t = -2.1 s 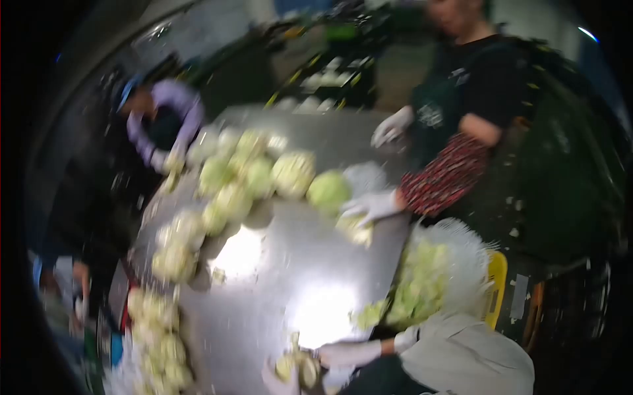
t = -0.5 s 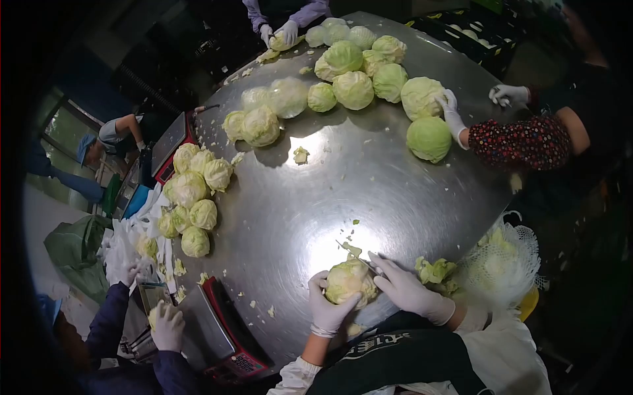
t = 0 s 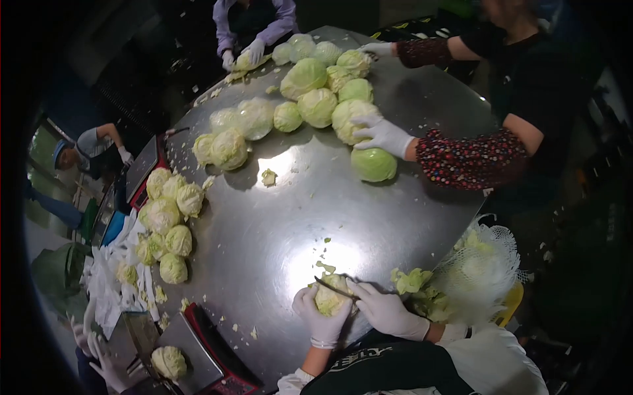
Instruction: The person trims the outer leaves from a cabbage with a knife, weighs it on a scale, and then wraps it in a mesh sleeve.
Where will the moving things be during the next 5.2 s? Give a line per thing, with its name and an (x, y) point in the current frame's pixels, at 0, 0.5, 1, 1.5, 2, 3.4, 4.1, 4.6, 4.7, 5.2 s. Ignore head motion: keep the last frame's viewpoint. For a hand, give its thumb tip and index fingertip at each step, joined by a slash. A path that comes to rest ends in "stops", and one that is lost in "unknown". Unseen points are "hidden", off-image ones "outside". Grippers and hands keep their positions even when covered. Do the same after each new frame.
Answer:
curved knife: (338, 289) (338, 252) (371, 243) (347, 269) (380, 231) (465, 245) (345, 287) (319, 301) (321, 300) (321, 272)
small pale cabbage: (332, 295) (337, 290) (316, 325) (345, 301) (316, 308) (167, 266) stops
round green cabbage: (374, 162) (374, 162) (374, 162) (374, 162) (374, 162) (422, 137) (321, 292) (302, 306) stops
broad ruffled cabbage leaf: hidden hidden (359, 260) (445, 212) stops
small green cabbage leaf: hidden hidden hidden hidden (385, 263) (407, 247) stops
left hand: (350, 302)/(318, 288) (349, 305)/(319, 290) (330, 331)/(313, 316) (362, 320)/(346, 287) (325, 333)/(294, 303) (412, 169)/(396, 124) (305, 299)/(288, 289) (309, 308)/(284, 301) (307, 307)/(286, 302) (313, 310)/(291, 301)
right hand: (361, 304)/(354, 280) (360, 265)/(353, 256) (387, 261)/(384, 245) (359, 302)/(360, 270) (388, 261)/(396, 233) (456, 271)/(468, 257) (364, 305)/(362, 296) (348, 312)/(350, 304) (348, 314)/(352, 305) (341, 282)/(344, 277)

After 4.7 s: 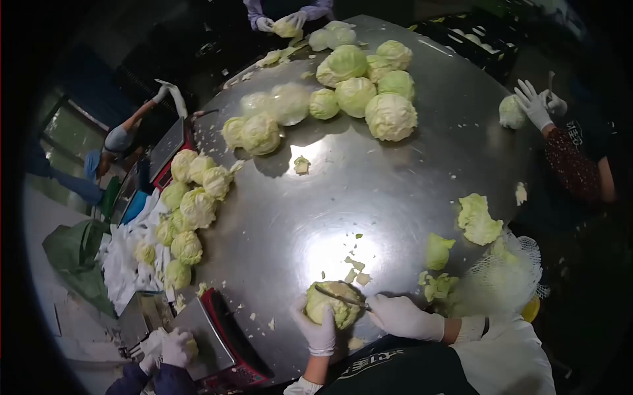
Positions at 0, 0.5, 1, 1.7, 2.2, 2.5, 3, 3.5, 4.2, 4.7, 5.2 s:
curved knife: (346, 299) (348, 269) (332, 312) (327, 304) (324, 299) (357, 300) (304, 329) (338, 298) (302, 331) (348, 309) (371, 225)
round green cabbage: (332, 305) (335, 306) (325, 322) (329, 339) (327, 333) (323, 333) (300, 346) (287, 346) (301, 336) (301, 329) (312, 332)
pale cabbage leaf: hidden hidden hidden (343, 238) (349, 226) stops
left hand: (330, 305)/(309, 298) (337, 309)/(315, 298) (341, 325)/(309, 316) (341, 346)/(310, 339) (347, 337)/(316, 335) (332, 338)/(303, 333) (306, 349)/(286, 331) (282, 349)/(288, 335) (317, 338)/(294, 329) (288, 340)/(303, 318) (296, 341)/(313, 317)
right hand: (372, 316)/(377, 306) (368, 282)/(372, 277) (356, 321)/(344, 296) (361, 238)/(362, 228) (346, 325)/(344, 300) (355, 312)/(346, 299) (322, 350)/(314, 324) (347, 324)/(343, 314) (320, 340)/(316, 329) (346, 327)/(338, 305) (379, 246)/(380, 226)

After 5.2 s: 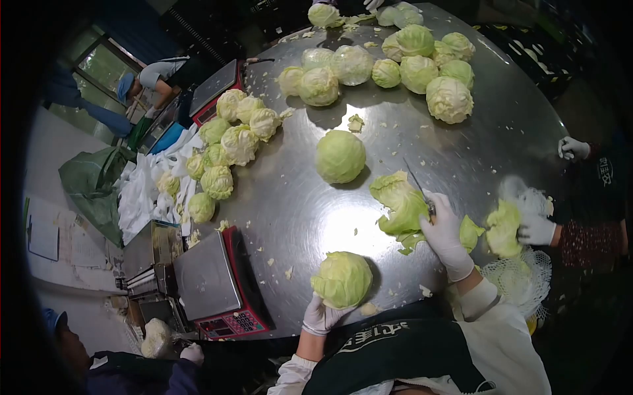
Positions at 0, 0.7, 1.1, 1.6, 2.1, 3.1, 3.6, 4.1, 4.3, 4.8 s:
curved knife: (419, 188) (370, 240) (357, 258) (359, 266) (355, 265) (347, 263) (349, 261) (340, 267) (354, 249) (356, 246)
round green cabbage: (342, 279) (338, 280) (327, 278) (351, 270) (347, 285) (335, 277) (338, 278) (332, 280) (335, 279) (336, 285)
large green cabbage leaf: (404, 212) (405, 221) (405, 221) (405, 221) (416, 200) (430, 211) stops
left hand: (317, 290)/(337, 270) (322, 292)/(328, 269) (324, 289)/(311, 264) (369, 281)/(335, 262) (360, 304)/(329, 282) (350, 291)/(312, 276) (358, 296)/(318, 272) (344, 289)/(309, 274) (341, 288)/(312, 274) (334, 292)/(339, 266)
right hand: (422, 210)/(427, 191) (369, 275)/(363, 256) (376, 275)/(371, 257) (381, 279)/(377, 253) (397, 213)/(394, 204) (361, 270)/(359, 261) (357, 282)/(359, 267) (355, 290)/(353, 259) (364, 268)/(364, 256) (368, 278)/(367, 240)

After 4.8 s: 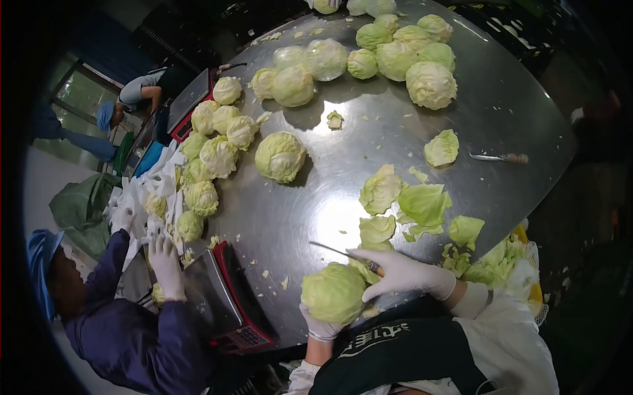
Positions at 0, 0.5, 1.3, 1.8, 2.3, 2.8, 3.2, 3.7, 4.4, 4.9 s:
curved knife: (348, 255) (425, 193) (474, 227) (368, 249) (379, 246) (376, 216) (403, 214) (353, 255) (388, 244) (396, 206)
round green cabbage: (333, 293) (260, 242) (218, 219) stops
large pale cabbage: (280, 157) (280, 157) (283, 166) (355, 259) (365, 250) (380, 260) (341, 282) (348, 263) (333, 281) (330, 288)
large green cabbage leaf: (423, 205) (412, 204) (505, 195) hidden hidden hidden hidden hidden hidden hidden
left hand: (331, 303)/(333, 274) (237, 242)/(254, 235) (293, 187)/(263, 151) (363, 274)/(335, 245) (371, 260)/(345, 232) (394, 276)/(378, 249) (346, 305)/(316, 277) (357, 272)/(326, 255) (344, 299)/(306, 281) (343, 312)/(307, 287)
right hand: (364, 287)/(359, 246) (421, 219)/(427, 188) (465, 250)/(464, 242) (392, 275)/(393, 260) (401, 269)/(407, 262) (395, 236)/(389, 213) (413, 233)/(408, 218) (376, 270)/(370, 239) (377, 265)/(388, 222) (399, 216)/(405, 209)

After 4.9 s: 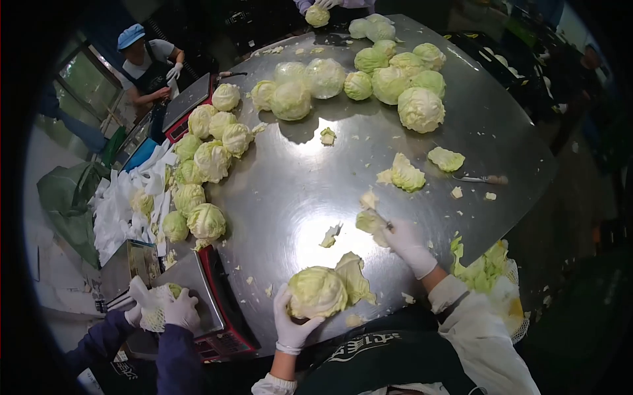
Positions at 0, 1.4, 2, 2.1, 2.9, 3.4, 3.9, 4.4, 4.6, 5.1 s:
curved knife: (382, 219) (349, 260) (347, 280) (347, 276) (366, 218) (365, 257) (365, 264) (374, 230) (367, 244) (344, 284)
large pale cabbage: (316, 293) (337, 282) (338, 279) (337, 278) (315, 281) (350, 271) (355, 268) (362, 274) (349, 284) (345, 286)
left hand: (328, 317)/(295, 291) (332, 311)/(318, 281) (355, 292)/(319, 276) (355, 290)/(320, 275) (304, 293)/(286, 280) (365, 292)/(335, 263) (374, 282)/(343, 261) (377, 283)/(353, 265) (352, 302)/(328, 276) (367, 298)/(340, 281)
right hand: (384, 229)/(390, 223) (354, 290)/(351, 258) (372, 292)/(364, 266) (371, 288)/(365, 262) (380, 237)/(388, 214) (381, 270)/(378, 250) (383, 282)/(382, 257) (391, 242)/(390, 238) (401, 227)/(399, 217) (369, 291)/(368, 260)

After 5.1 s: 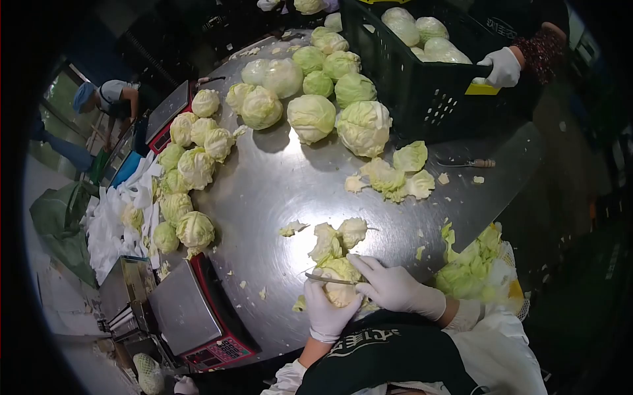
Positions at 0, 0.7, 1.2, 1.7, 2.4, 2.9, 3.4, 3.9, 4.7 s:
curved knife: (334, 280) (326, 229) (324, 273) (311, 277) (328, 276) (322, 271) (345, 260) (322, 241) (348, 264)
large pale cabbage: (336, 282) (348, 288) (320, 293) (323, 293) (312, 305) (326, 282) (335, 278) (329, 286) (320, 279)
left hand: (359, 293)/(331, 277) (362, 304)/(344, 275) (339, 309)/(307, 285) (343, 303)/(312, 284) (326, 315)/(298, 294) (341, 294)/(322, 266) (348, 298)/(338, 261) (342, 303)/(313, 273) (312, 288)/(301, 267)
right hand: (361, 286)/(357, 254) (340, 258)/(344, 239) (338, 298)/(324, 266) (340, 298)/(322, 273) (337, 291)/(327, 275) (347, 278)/(331, 254) (354, 274)/(344, 263) (333, 257)/(336, 237) (355, 287)/(351, 249)

